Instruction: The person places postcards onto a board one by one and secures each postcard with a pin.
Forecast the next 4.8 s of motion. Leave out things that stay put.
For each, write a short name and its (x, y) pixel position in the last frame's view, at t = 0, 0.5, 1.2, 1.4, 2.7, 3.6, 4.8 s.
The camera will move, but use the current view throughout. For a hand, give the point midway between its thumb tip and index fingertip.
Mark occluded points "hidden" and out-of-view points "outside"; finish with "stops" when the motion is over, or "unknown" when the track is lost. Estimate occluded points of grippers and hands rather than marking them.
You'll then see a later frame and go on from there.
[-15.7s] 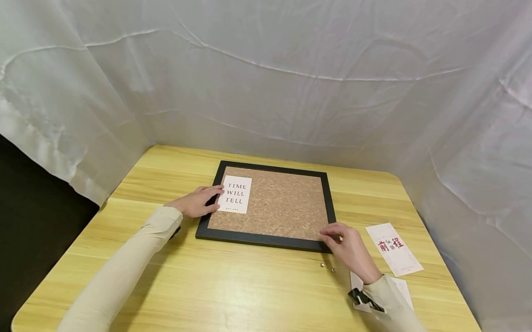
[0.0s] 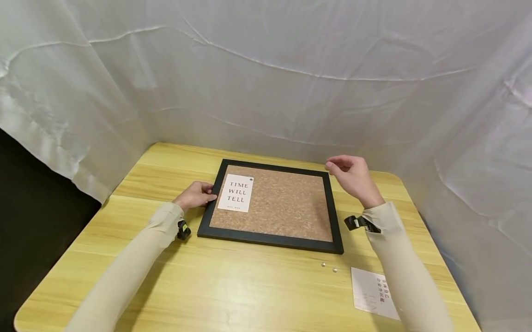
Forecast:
right hand: (327, 163) (347, 175) (377, 200) (385, 210) (394, 240) (401, 244) (407, 245)

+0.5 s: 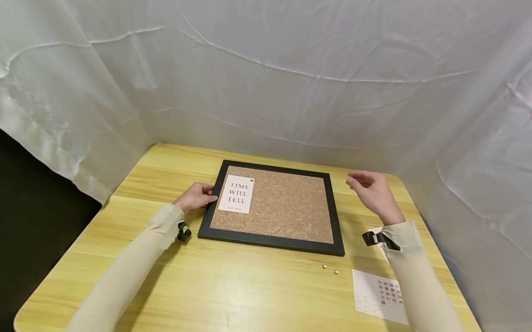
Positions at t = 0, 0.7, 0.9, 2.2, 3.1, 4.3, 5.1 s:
white postcard with large red Chinese characters: (383, 250) (383, 250) (383, 250) (394, 249) (396, 254) (394, 253) (388, 248)
right hand: (348, 176) (378, 201) (386, 212) (396, 242) (402, 246) (408, 247) (402, 242)

